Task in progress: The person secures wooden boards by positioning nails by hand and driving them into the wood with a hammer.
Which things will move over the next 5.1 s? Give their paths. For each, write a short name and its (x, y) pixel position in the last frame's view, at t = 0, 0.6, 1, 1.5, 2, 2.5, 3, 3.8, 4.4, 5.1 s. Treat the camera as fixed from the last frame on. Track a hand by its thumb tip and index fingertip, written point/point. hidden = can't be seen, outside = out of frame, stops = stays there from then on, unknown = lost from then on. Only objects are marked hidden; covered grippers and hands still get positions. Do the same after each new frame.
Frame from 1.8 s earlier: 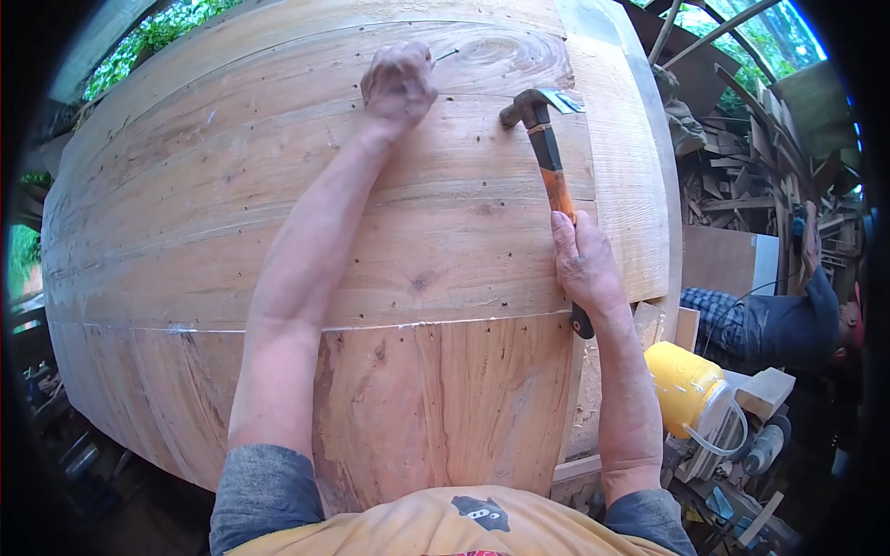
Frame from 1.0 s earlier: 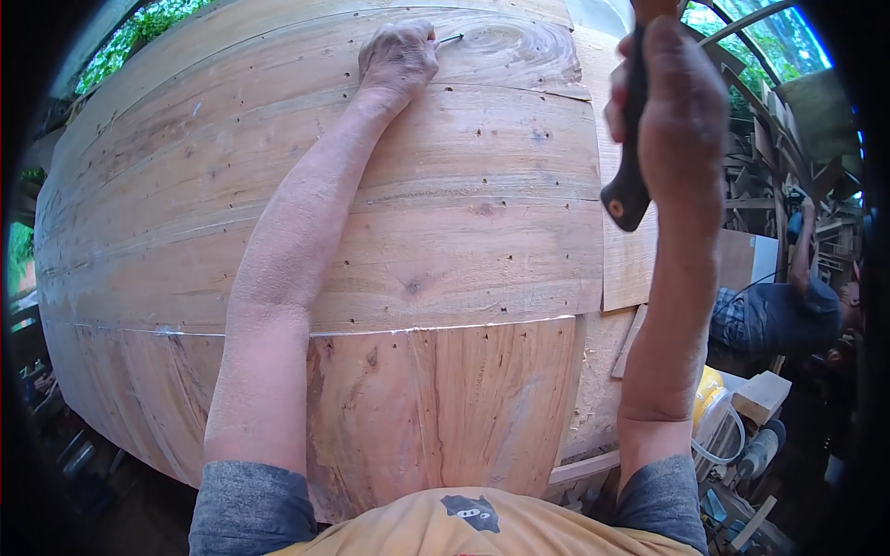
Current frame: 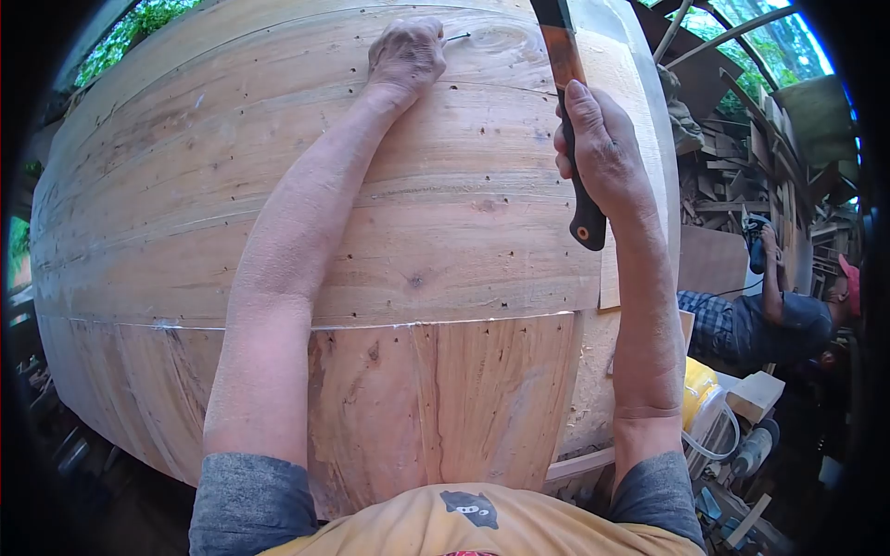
claw hammer with orange and black handle: (563, 58) (567, 40) (550, 73) (541, 75) (585, 41) (553, 126) (557, 94) (591, 45) (585, 33) (532, 45)
long metal nail: (456, 38) (456, 38) (456, 40) (455, 40) (455, 40) (459, 39) (459, 12) stops
left hand: (439, 37)/(437, 39) (438, 38)/(439, 39) (440, 39)/(442, 41) (437, 36)/(436, 39) (436, 39)/(437, 40) (441, 42)/(443, 35) (438, 17)/(434, 17) stops
right hand: (570, 83)/(558, 116) (570, 59)/(562, 98) (542, 93)/(551, 122) (544, 95)/(553, 127) (574, 60)/(568, 89) (548, 160)/(556, 166) (560, 123)/(559, 145) outside/(584, 10) (585, 6)/(574, 36) (540, 42)/(545, 57)

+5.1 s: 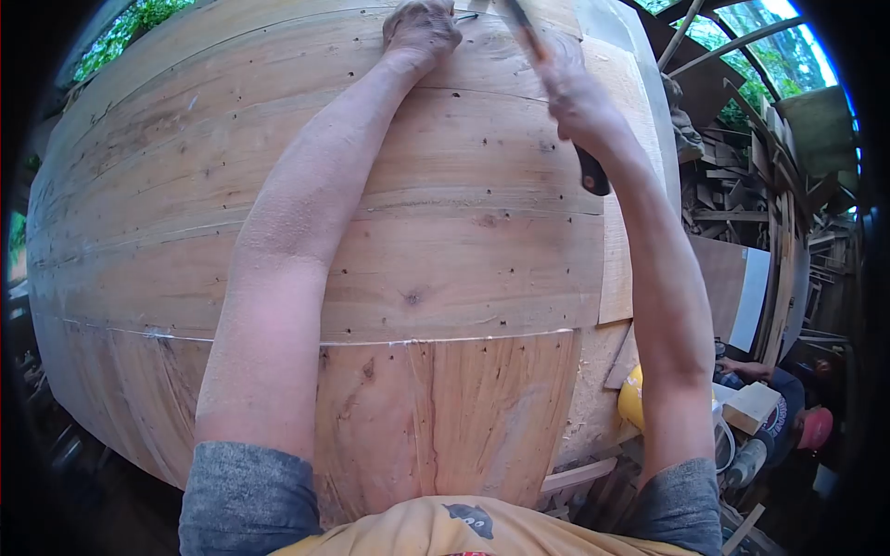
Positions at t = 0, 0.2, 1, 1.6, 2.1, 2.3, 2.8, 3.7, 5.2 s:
claw hammer with orange and black handle: (540, 53) (573, 35) (683, 22) (588, 164) (582, 164) (583, 165) (614, 133) (632, 106) (726, 123)
long metal nail: (466, 18) (465, 17) (466, 17) (480, 17) (458, 27) (466, 74) stops
left hand: (443, 18)/(441, 21) (446, 20)/(443, 23) (446, 21)/(440, 22) (466, 23)/(461, 17) (442, 30)/(435, 34) (447, 72)/(440, 70) stops
right hand: (549, 50)/(553, 66) (580, 43)/(572, 74) outside/(646, 12) (581, 205)/(587, 212) (575, 208)/(586, 211) (575, 207)/(582, 207) (616, 170)/(599, 199) (628, 147)/(610, 172) (708, 155)/(667, 155)

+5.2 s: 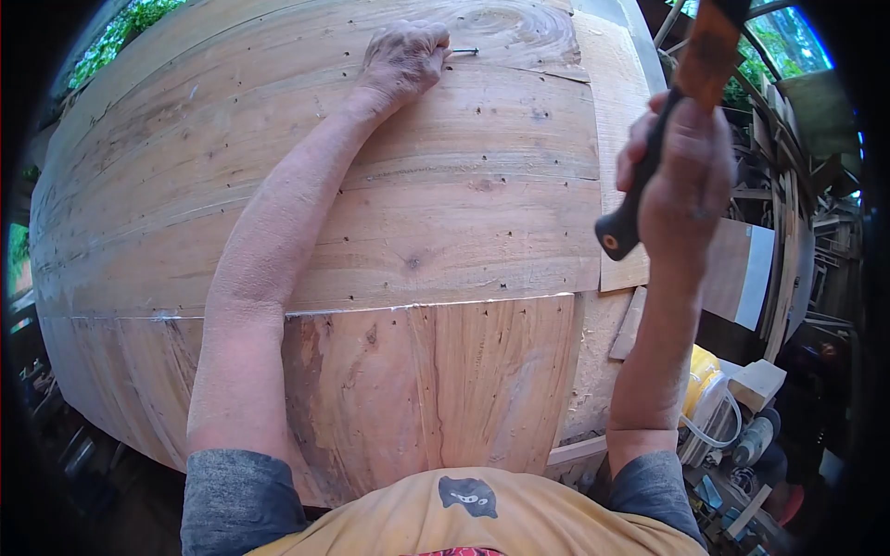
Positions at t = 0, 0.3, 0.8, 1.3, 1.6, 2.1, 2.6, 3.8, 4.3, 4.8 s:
claw hammer with orange and black handle: (702, 72) (560, 102) (557, 100) (562, 107) (690, 52) (587, 149) (576, 170) (544, 97) (635, 44) (572, 145)
right hand: (686, 101)/(649, 107) (574, 132)/(569, 160) (563, 123)/(568, 145) (569, 123)/(577, 134) (691, 77)/(658, 99) (589, 191)/(596, 195) (566, 206)/(573, 211) (543, 123)/(546, 148) (610, 74)/(591, 92) (578, 163)/(554, 192)

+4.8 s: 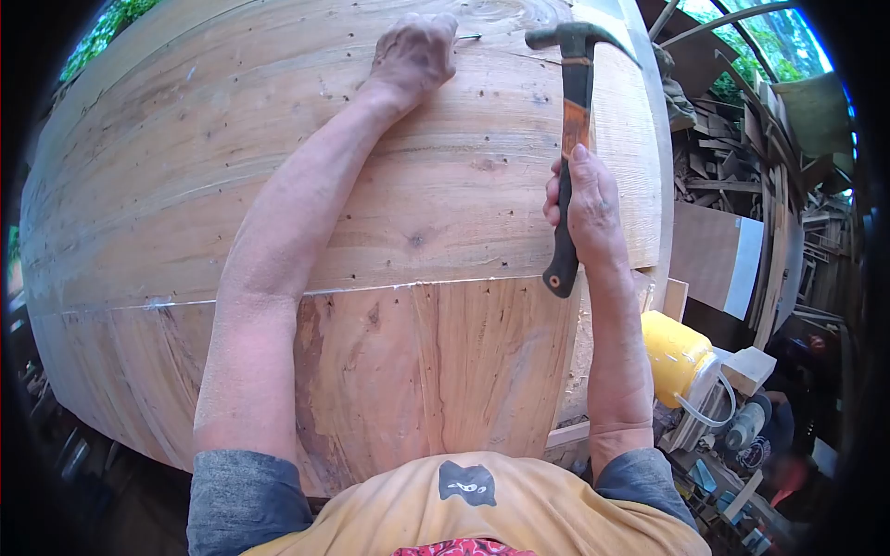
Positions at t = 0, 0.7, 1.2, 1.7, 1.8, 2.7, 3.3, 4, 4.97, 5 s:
claw hammer with orange and black handle: (574, 128) (582, 123) (561, 111) (551, 113) (581, 99) (584, 142) (656, 94) (549, 175) stops
long metal nail: (467, 38) (469, 56) (468, 56) (468, 57) (469, 56) (472, 47) (469, 54) (478, 54) (467, 44) (467, 45)
left hand: (437, 44)/(444, 44) (449, 54)/(441, 53) (450, 56)/(448, 57) (451, 48)/(446, 46) (456, 54)/(448, 52) (454, 54)/(450, 54) (451, 55)/(442, 55) (458, 55)/(451, 57) (447, 51)/(441, 52) (447, 51)/(442, 53)
right hand: (581, 145)/(556, 172) (594, 149)/(564, 175) (570, 128)/(558, 163) (552, 123)/(552, 152) (589, 119)/(570, 152) (595, 162)/(560, 183) (670, 126)/(612, 136) (534, 203)/(545, 215) stops

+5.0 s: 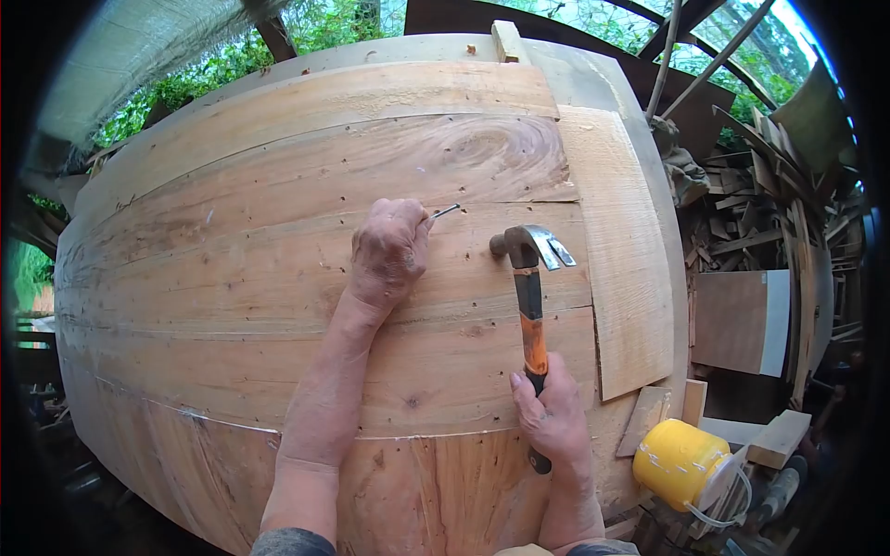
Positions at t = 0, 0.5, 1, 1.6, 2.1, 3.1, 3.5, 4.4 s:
claw hammer with orange and black handle: (533, 339) (538, 338) (538, 336) (539, 336) (536, 169) (530, 217) (519, 388) (488, 443)
long metal nail: (445, 211) (447, 216) (447, 218) (433, 126) (438, 120) (435, 121) (426, 111) (241, 351)
left hand: (427, 221)/(421, 225) (428, 225)/(422, 227) (427, 224)/(424, 228) (421, 129)/(412, 133) (428, 121)/(420, 123) (425, 122)/(417, 123) (414, 118)/(405, 121) (236, 365)/(232, 366)
right hand: (519, 374)/(532, 376) (520, 376)/(529, 377) (520, 376)/(531, 374) (526, 370)/(532, 372) (533, 194)/(536, 214) (533, 240)/(537, 267) (508, 422)/(529, 416) (493, 477)/(511, 466)

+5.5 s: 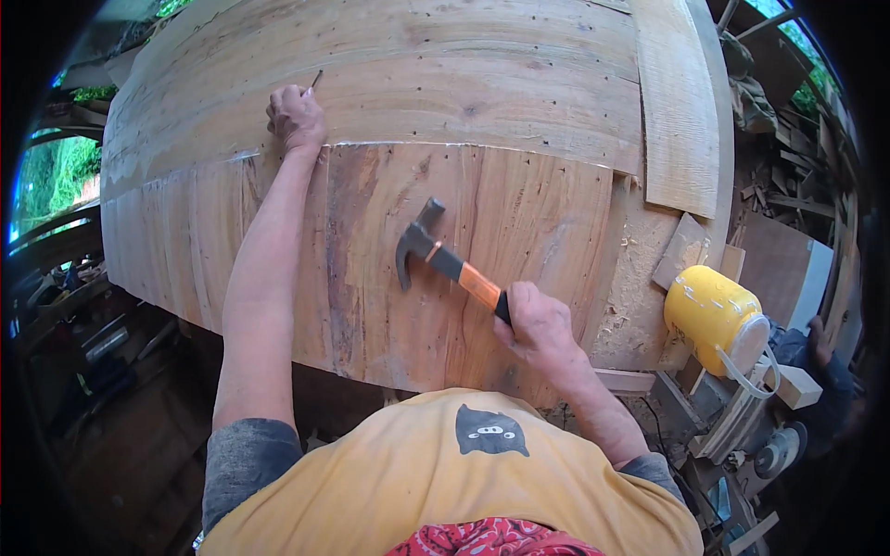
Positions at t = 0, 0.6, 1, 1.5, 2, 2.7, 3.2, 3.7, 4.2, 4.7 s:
claw hammer with orange and black handle: (473, 282) (467, 296) (449, 315) (440, 331) (428, 361) (429, 357) (431, 356) (430, 356) (431, 354) (522, 133)
long metal nail: (314, 81) (318, 77) (327, 83) (276, 221) (262, 239) stops
left hand: (310, 91)/(306, 93) (311, 89)/(307, 88) (320, 94)/(315, 93) (273, 231)/(269, 231) (261, 251)/(257, 254) stops
right hand: (504, 321)/(514, 305) (486, 334)/(501, 319) (446, 354)/(471, 350) (467, 368)/(476, 357) (465, 382)/(469, 372) (457, 380)/(466, 366) (456, 382)/(470, 364) (456, 380)/(471, 363) (464, 378)/(474, 358) (525, 149)/(540, 165)

